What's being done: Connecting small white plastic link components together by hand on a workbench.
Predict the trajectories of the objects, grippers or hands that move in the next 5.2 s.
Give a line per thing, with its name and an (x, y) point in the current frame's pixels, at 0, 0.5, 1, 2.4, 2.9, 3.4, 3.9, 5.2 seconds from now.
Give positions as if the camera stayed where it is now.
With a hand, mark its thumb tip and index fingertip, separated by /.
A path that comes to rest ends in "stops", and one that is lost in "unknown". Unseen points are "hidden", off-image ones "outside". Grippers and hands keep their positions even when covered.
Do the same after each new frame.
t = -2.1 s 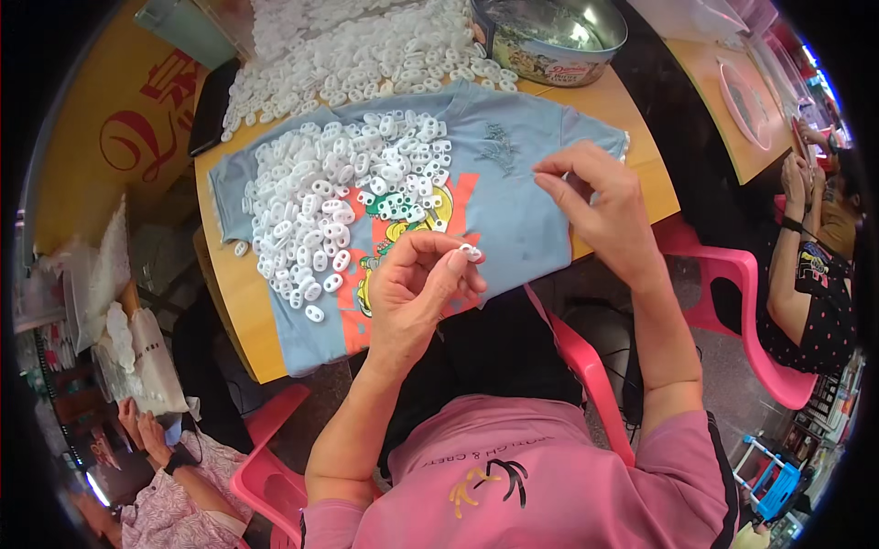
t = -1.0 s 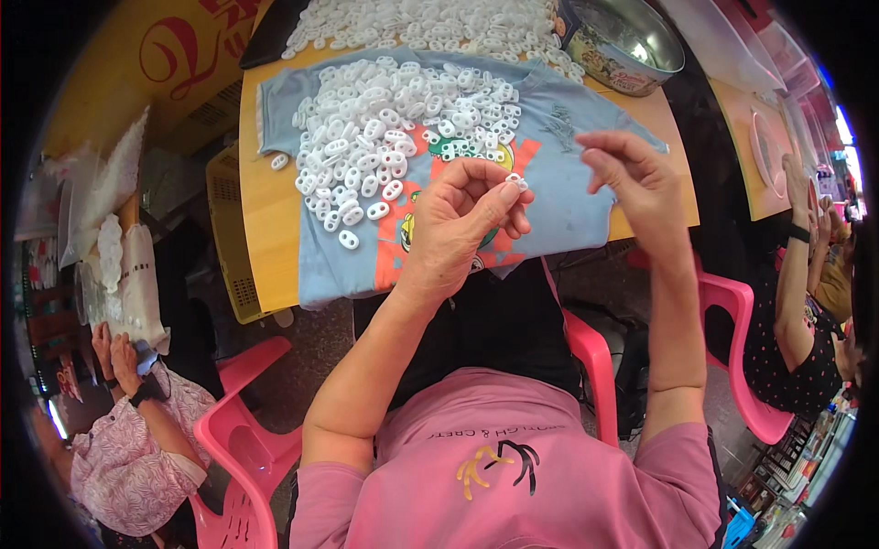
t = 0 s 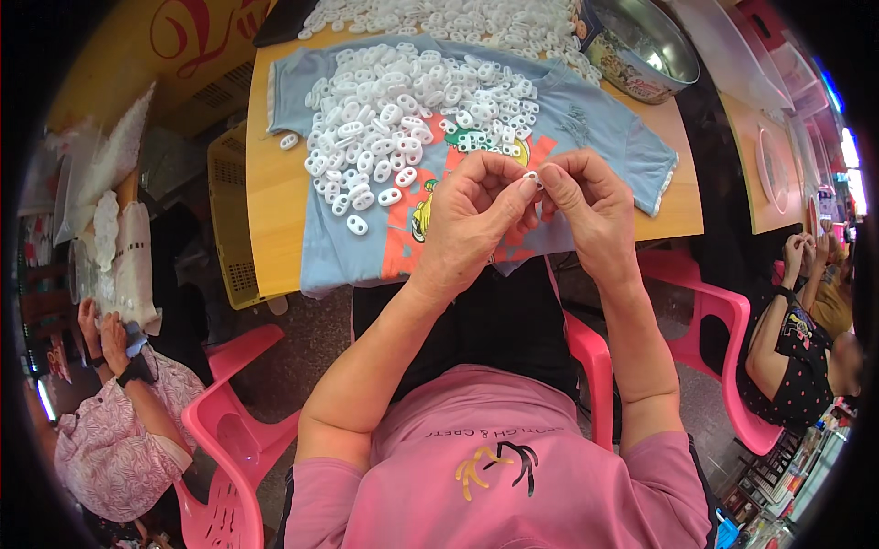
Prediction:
small white plastic two-hole insert: (532, 178) (528, 174) (532, 178) (510, 186) (501, 181) (503, 182) (488, 162) (508, 174)
white oval plastic shell: hidden hidden hidden (465, 117) (511, 126) (509, 155) (507, 152) (515, 163)
left hand: (528, 182)/(525, 177) (529, 179)/(524, 179) (530, 180)/(526, 179) (505, 192)/(504, 184) (496, 189)/(493, 176) (502, 195)/(499, 179) (484, 168)/(480, 166) (504, 189)/(498, 161)
right hand: (546, 170)/(545, 176) (543, 170)/(540, 177) (551, 172)/(560, 167) (489, 113)/(486, 99) (526, 117)/(508, 111) (519, 146)/(507, 131) (525, 157)/(510, 136) (537, 163)/(521, 122)

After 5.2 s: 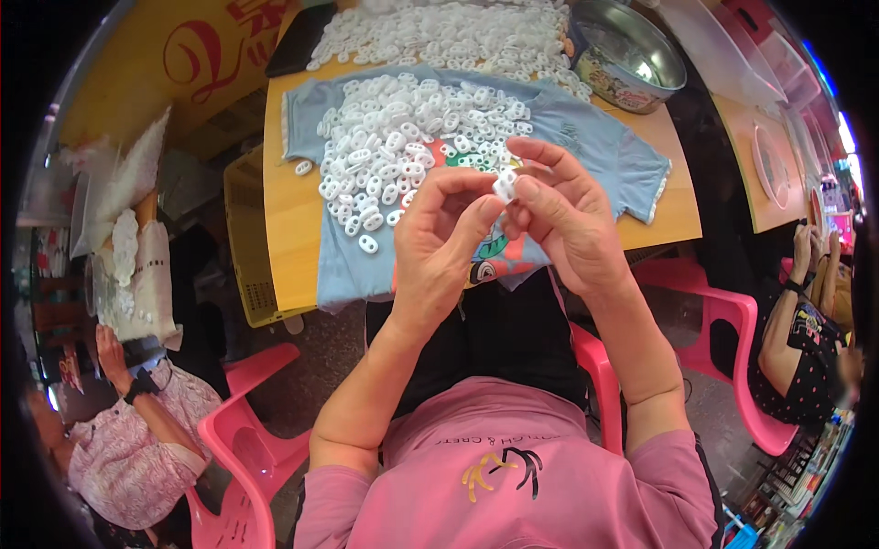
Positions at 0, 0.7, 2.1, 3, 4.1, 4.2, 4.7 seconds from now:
white oval plastic shell: (507, 183) (451, 257) hidden hidden hidden hidden hidden
small white plastic two-hole insert: hidden hidden hidden hidden (520, 184) (519, 189) (502, 180)
left hand: (497, 208)/(491, 182) (453, 290)/(487, 252) (510, 207)/(513, 185) (493, 194)/(501, 183) (517, 202)/(515, 184) (516, 203)/(518, 182) (497, 196)/(500, 180)
right hand: (527, 182)/(512, 144) (478, 267)/(468, 150) (516, 151)/(528, 139) (524, 138)/(534, 129) (536, 190)/(527, 183) (535, 191)/(526, 183) (539, 203)/(537, 177)

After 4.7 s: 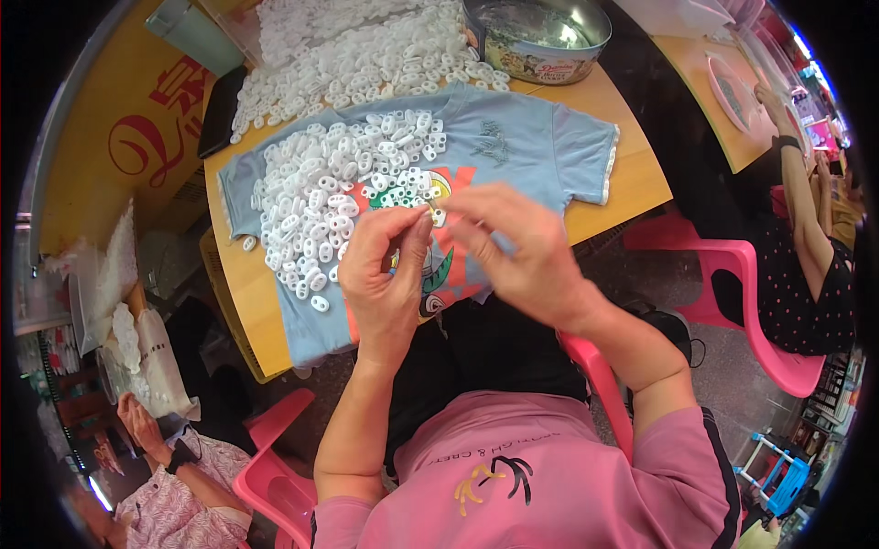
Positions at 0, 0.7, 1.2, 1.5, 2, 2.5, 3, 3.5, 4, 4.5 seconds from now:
right hand: (469, 223)/(459, 197) (525, 158)/(527, 151) (502, 166)/(495, 158) (448, 190)/(436, 178) (435, 197)/(433, 195) (431, 195)/(428, 192) (427, 201)/(428, 201) (436, 198)/(427, 192) (435, 209)/(435, 199) (432, 209)/(436, 206)

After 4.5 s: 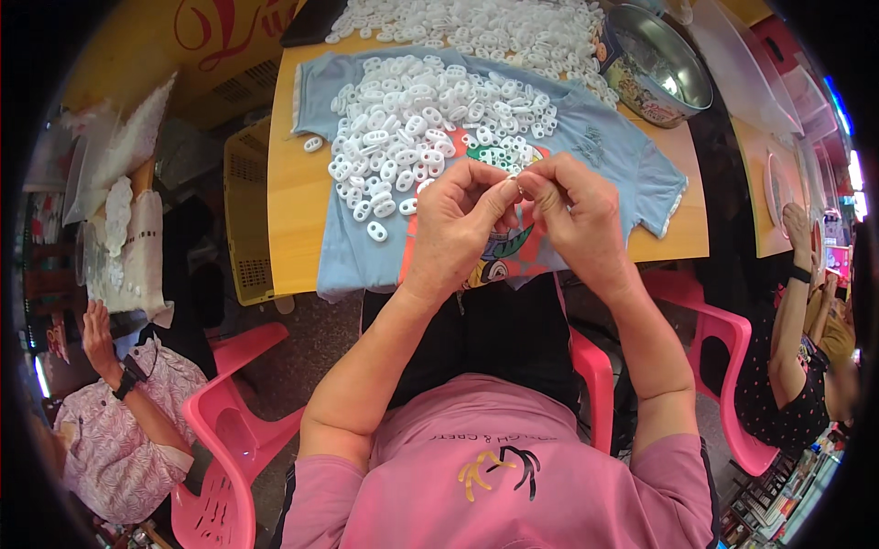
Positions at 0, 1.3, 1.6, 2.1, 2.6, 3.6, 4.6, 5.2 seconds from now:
small white plastic two-hole insert: (514, 177) (514, 183) (504, 176) (509, 173) (503, 168) (503, 168) (532, 166) hidden
white oval plastic shell: hidden hidden hidden hidden (524, 153) (517, 160) (536, 156) (512, 199)
left hand: (513, 184)/(511, 186) (516, 190)/(514, 188) (506, 183)/(505, 181) (507, 180)/(506, 179) (500, 176)/(501, 174) (503, 175)/(500, 173) (516, 173)/(528, 164) (512, 222)/(550, 185)
right hand: (530, 181)/(534, 180) (528, 188)/(532, 188) (530, 158)/(527, 163) (506, 132)/(488, 119) (541, 149)/(525, 142) (527, 172)/(527, 150) (550, 165)/(540, 147) (541, 203)/(539, 127)

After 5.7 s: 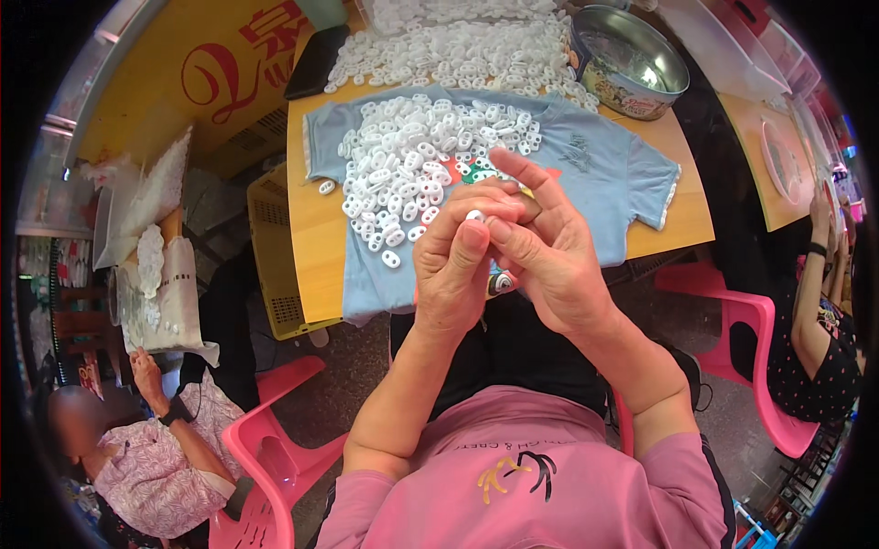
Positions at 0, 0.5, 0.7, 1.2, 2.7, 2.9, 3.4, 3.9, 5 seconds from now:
white oval plastic shell: (475, 217) (230, 222) hidden hidden hidden hidden hidden hidden hidden
left hand: (472, 233)/(505, 212) (242, 219)/(233, 209) (241, 239)/(218, 229) (439, 229)/(435, 198) (533, 217)/(532, 204) (523, 224)/(518, 218) (531, 225)/(531, 217) (518, 220)/(520, 208) (518, 217)/(518, 206)
right hand: (500, 219)/(502, 151) (573, 152)/(570, 141) (553, 151)/(550, 140) (504, 173)/(501, 162) (543, 214)/(543, 200) (544, 229)/(547, 217) (551, 236)/(552, 227) (593, 174)/(595, 167) (589, 176)/(594, 171)

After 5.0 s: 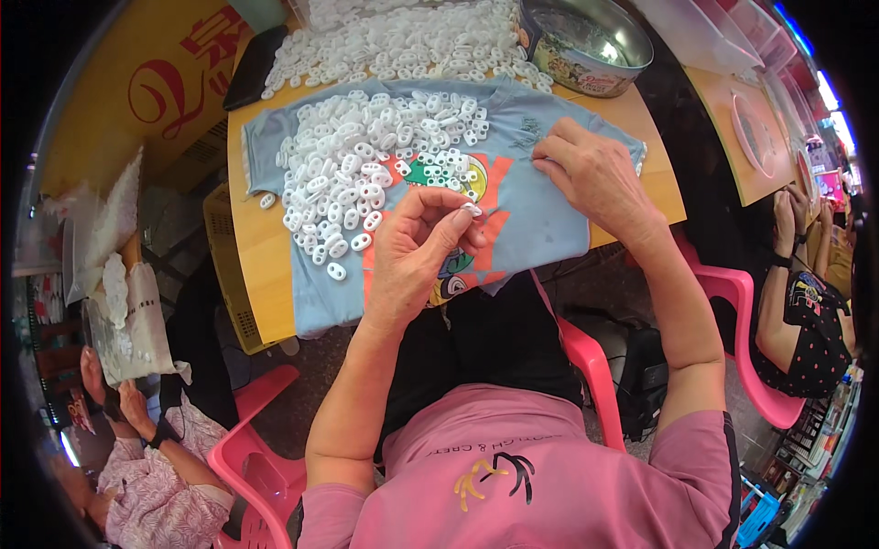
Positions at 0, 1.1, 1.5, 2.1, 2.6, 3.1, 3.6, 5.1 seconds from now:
small white plastic two-hole insert: (471, 210) (456, 198) (464, 200) (467, 198) (468, 198) (467, 198) (465, 197) (465, 204)
left hand: (467, 214)/(467, 202) (446, 202)/(448, 194) (457, 205)/(455, 198) (462, 203)/(461, 195) (463, 201)/(462, 196) (463, 202)/(462, 193) (465, 206)/(462, 199) (465, 209)/(469, 202)
right hand: (546, 162)/(551, 155) (518, 177)/(519, 167) (507, 181)/(509, 171) (485, 191)/(478, 190) (483, 187)/(479, 190) (480, 186)/(478, 191) (478, 190)/(483, 196) (484, 211)/(496, 207)

